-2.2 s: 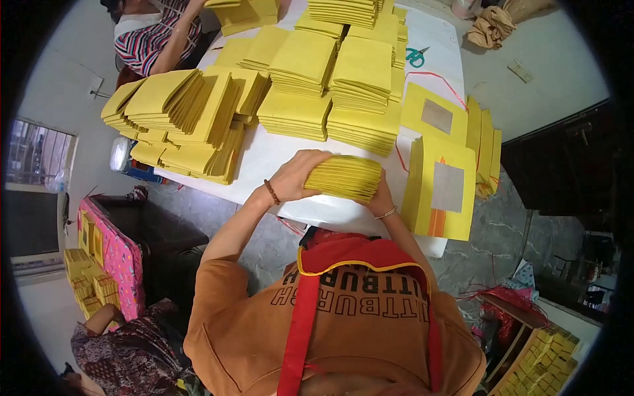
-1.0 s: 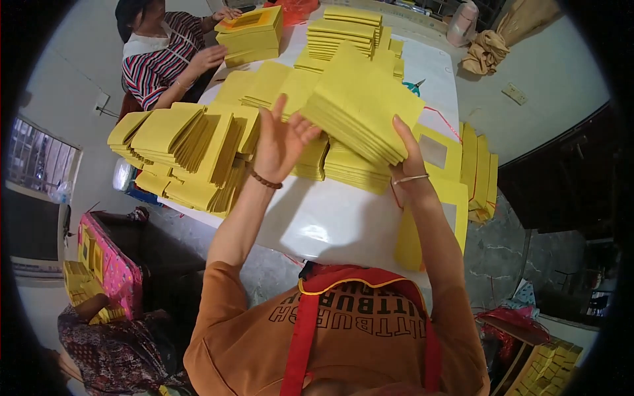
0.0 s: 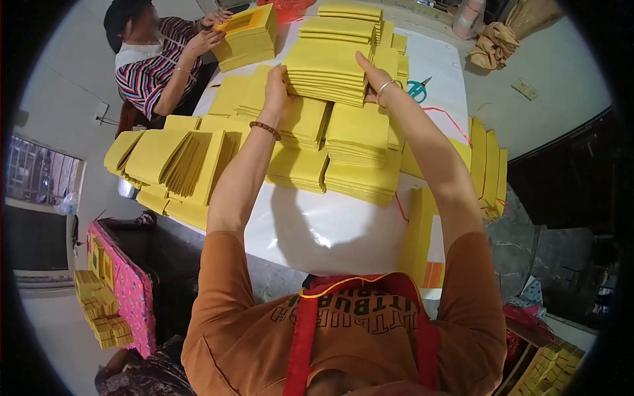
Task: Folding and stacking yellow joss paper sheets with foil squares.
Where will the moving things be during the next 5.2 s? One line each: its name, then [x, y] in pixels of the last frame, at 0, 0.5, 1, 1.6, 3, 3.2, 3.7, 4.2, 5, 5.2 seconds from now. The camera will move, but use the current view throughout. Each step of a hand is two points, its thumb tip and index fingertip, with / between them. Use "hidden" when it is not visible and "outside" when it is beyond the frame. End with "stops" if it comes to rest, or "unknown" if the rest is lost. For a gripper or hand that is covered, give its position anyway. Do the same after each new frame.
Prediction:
yellow joss paper sheaf: [436, 241] [436, 241] [436, 241] [436, 241] [446, 246] [449, 248] [447, 246] [445, 242] [444, 257] [446, 248]
stack of unfolded foil-square joss paper: [426, 243] [426, 243] [426, 243] [437, 237] stops
left hand: [283, 65]/[294, 64] [288, 68]/[293, 66] [284, 99]/[282, 89] [393, 227]/[392, 216] [420, 286]/[429, 268] [423, 281]/[427, 272] [419, 270]/[419, 268] [420, 263]/[420, 261] [416, 275]/[420, 266] [416, 251]/[415, 244]
right hand: [353, 54]/[354, 72] [364, 56]/[362, 74] [443, 98]/[426, 104] [483, 229]/[468, 216] [450, 264]/[448, 258] [464, 260]/[453, 261] [472, 255]/[452, 256] [452, 262]/[452, 254] [449, 281]/[450, 270] [456, 261]/[455, 248]

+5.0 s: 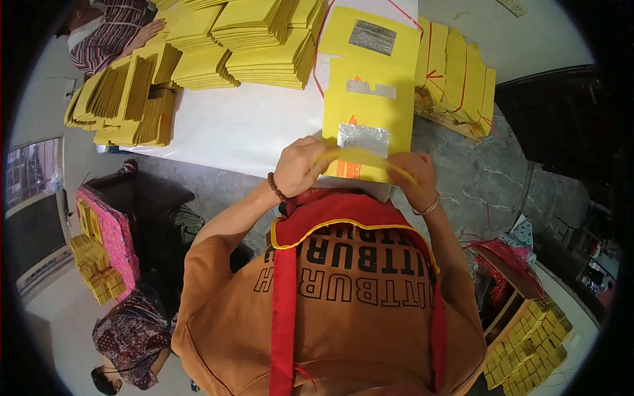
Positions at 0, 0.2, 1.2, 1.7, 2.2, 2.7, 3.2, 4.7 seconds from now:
yellow joss paper sheaf: [365, 137] [371, 128] [366, 127] [382, 127] [380, 117] [370, 120] [367, 117] [267, 116]
left hand: [333, 161]/[338, 151] [334, 134]/[338, 128] [334, 130]/[330, 129] [378, 144]/[383, 113] [375, 155]/[384, 117] [368, 161]/[384, 125] [371, 148]/[380, 128] [300, 138]/[300, 125]
right hand: [389, 177]/[389, 163] [393, 150]/[395, 136] [394, 142]/[400, 125] [392, 141]/[397, 125] [357, 168]/[369, 138] [360, 167]/[380, 135] [393, 148]/[393, 123] [392, 150]/[390, 133]

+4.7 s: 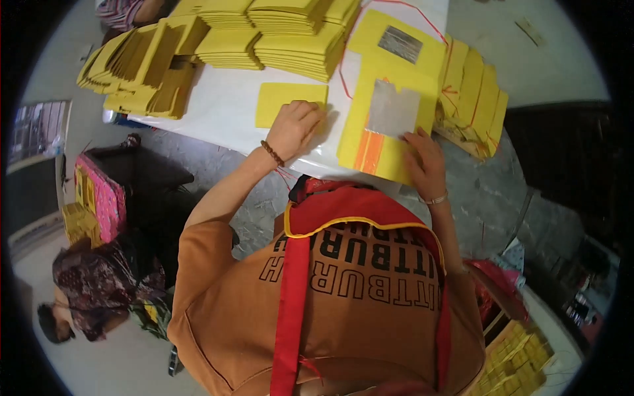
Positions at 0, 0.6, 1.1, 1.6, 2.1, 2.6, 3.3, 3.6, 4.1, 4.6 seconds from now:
yellow joss paper sheaf: [392, 114] [393, 115] [392, 113] [391, 114] [394, 112] [388, 140] [391, 128] [391, 128] [400, 128] [395, 123]
left hand: [320, 128]/[321, 115] [366, 154]/[365, 148] [363, 145]/[362, 146] [364, 143]/[364, 145] [362, 157]/[375, 145] [349, 163]/[363, 154] [360, 131]/[357, 108] [355, 123]/[350, 94] unknown
right hand: [408, 152]/[408, 136] [437, 138]/[418, 130] [441, 137]/[419, 127] [443, 137]/[419, 126] [408, 159]/[409, 147] [400, 187]/[399, 173] [410, 148]/[421, 130] [410, 149]/[420, 133] [406, 148]/[420, 131] [376, 182]/[393, 151]

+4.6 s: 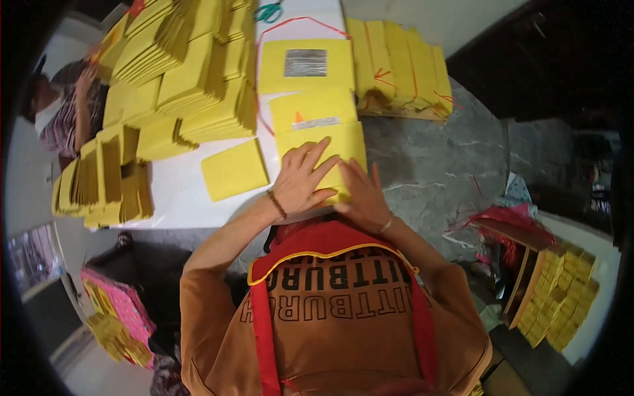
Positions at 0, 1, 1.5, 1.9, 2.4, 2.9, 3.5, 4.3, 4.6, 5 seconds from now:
yellow joss paper sheaf: [325, 148] [235, 168] [239, 167] [235, 167] stops
left hand: [332, 190]/[336, 156] [240, 184]/[241, 160] [254, 188]/[248, 165] [253, 180]/[249, 165] [309, 199]/[307, 188] [301, 177]/[301, 177] [295, 180]/[307, 161] [294, 164]/[294, 167] [294, 163]/[290, 169] [294, 161]/[289, 162]
right hand: [335, 206]/[338, 171] [370, 162]/[367, 141] [368, 165]/[363, 147] [352, 174]/[346, 162] [356, 166]/[350, 160] [358, 169]/[351, 157] [359, 166]/[357, 157] [354, 159]/[358, 135] stops

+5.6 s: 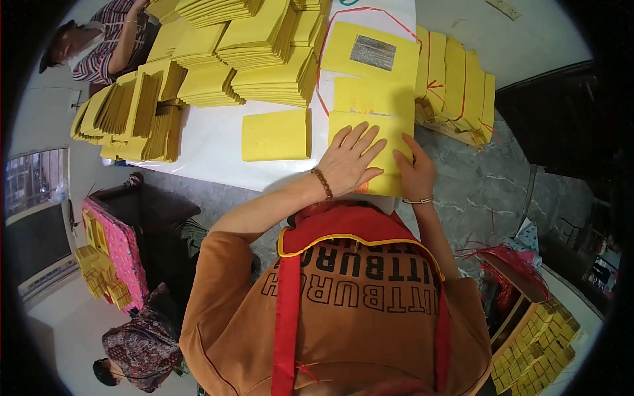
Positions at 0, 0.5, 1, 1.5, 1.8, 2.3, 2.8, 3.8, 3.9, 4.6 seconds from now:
yellow joss paper sheaf: [376, 141] [372, 139] [368, 135] [275, 135] stops
left hand: [376, 170]/[384, 140] [374, 176]/[381, 143] [367, 160]/[378, 136] [274, 151]/[281, 129] [276, 158]/[287, 133] [288, 161]/[301, 132] [353, 186]/[357, 173] [347, 165]/[347, 167] [347, 165]/[347, 167] [330, 160]/[351, 150]
right hand: [397, 154]/[403, 139] [369, 192]/[384, 165] [425, 158]/[423, 136] [423, 152]/[414, 135] [412, 155]/[403, 144] [392, 170]/[390, 160] [407, 159]/[397, 156] [425, 158]/[398, 151] [425, 159]/[399, 151] [406, 176]/[409, 161]

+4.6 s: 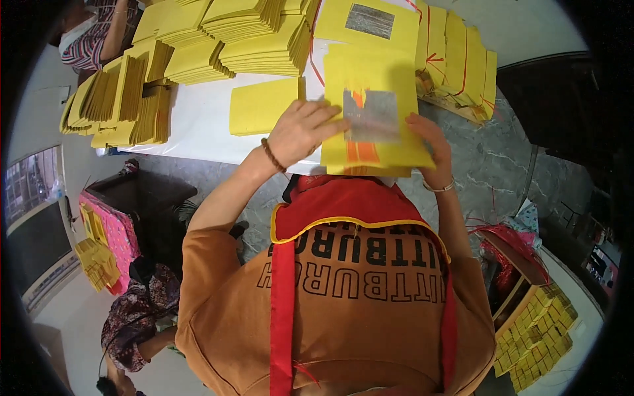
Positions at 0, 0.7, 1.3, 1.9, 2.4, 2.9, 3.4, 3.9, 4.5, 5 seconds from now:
yellow joss paper sheaf: [371, 117] [371, 98] [373, 100] [373, 104] [338, 69] [268, 108] [268, 105] stops
left hand: [324, 130]/[346, 120] [335, 108]/[332, 110] [352, 103]/[350, 71] [377, 135]/[385, 99] [295, 94]/[319, 62] [265, 124]/[279, 103] [265, 140]/[275, 99] [334, 115]/[325, 91] [318, 88]/[331, 78] [319, 93]/[318, 78]
right hand: [406, 147]/[409, 130] [402, 115]/[405, 99] [397, 115]/[402, 100] [383, 151]/[391, 125] [415, 143]/[429, 124] [415, 159]/[426, 142] [414, 162]/[431, 138] [409, 157]/[425, 134] [422, 122]/[417, 103] [406, 136]/[411, 110]

